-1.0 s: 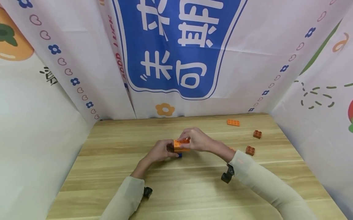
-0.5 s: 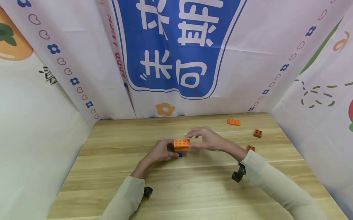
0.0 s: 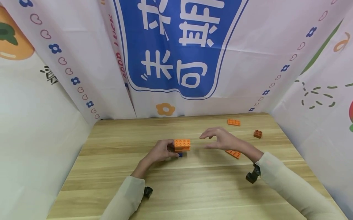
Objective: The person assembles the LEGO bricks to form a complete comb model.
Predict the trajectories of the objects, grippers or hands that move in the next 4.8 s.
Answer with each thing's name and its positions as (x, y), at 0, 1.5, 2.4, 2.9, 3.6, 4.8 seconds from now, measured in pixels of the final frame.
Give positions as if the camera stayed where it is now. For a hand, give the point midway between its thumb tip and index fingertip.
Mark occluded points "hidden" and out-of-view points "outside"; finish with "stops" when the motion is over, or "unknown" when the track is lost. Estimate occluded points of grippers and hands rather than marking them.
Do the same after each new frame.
brown square LEGO brick: hidden hidden (251, 151) (250, 151) (249, 150) (239, 145)
right hand: (197, 143) (234, 148) (243, 152) (243, 153) (242, 151) (231, 145)

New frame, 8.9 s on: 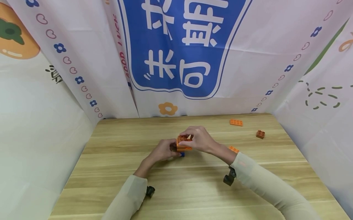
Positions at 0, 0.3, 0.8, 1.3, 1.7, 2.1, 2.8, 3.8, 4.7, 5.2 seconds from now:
right hand: (174, 140) (176, 139) (176, 140) (175, 140) (175, 141) (175, 141) (184, 138) (210, 141) (224, 148) (226, 151)

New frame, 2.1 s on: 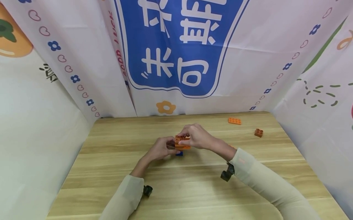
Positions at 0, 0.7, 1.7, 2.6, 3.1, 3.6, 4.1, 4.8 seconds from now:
flat orange LEGO plate: (233, 149) (233, 149) (233, 149) (233, 149) (233, 150) (232, 149) (232, 149) (227, 146)
right hand: (173, 140) (182, 137) (208, 140) (222, 147) (224, 150) (225, 150) (224, 149) (218, 146)

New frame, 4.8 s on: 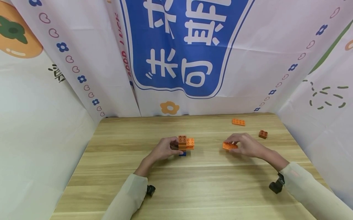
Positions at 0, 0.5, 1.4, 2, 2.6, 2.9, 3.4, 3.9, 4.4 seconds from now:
flat orange LEGO plate: (230, 147) (225, 145) (211, 143) (202, 141) (192, 139) (190, 139) (187, 138) stops
right hand: (222, 147) (216, 145) (203, 144) (194, 142) (184, 141) (181, 140) (178, 140) stops

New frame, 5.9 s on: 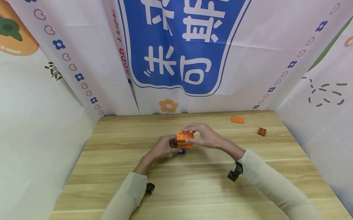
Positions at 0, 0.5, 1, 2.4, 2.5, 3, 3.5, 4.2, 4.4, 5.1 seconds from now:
right hand: (178, 136) (190, 136) (202, 139) (228, 136) (229, 136) (237, 134) (246, 135) (251, 134) (252, 134) (251, 137)

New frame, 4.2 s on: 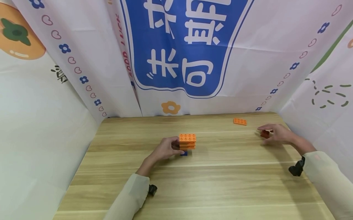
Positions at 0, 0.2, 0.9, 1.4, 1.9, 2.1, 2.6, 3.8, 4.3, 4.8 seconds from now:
brown square LEGO brick: (265, 134) (265, 134) (261, 136) (259, 138) (257, 139) (255, 139) (247, 138) (227, 138) (219, 138) (212, 137)
right hand: (254, 136) (255, 136) (254, 139) (254, 139) (252, 139) (249, 139) (242, 138) (222, 139) (214, 140) (205, 139)

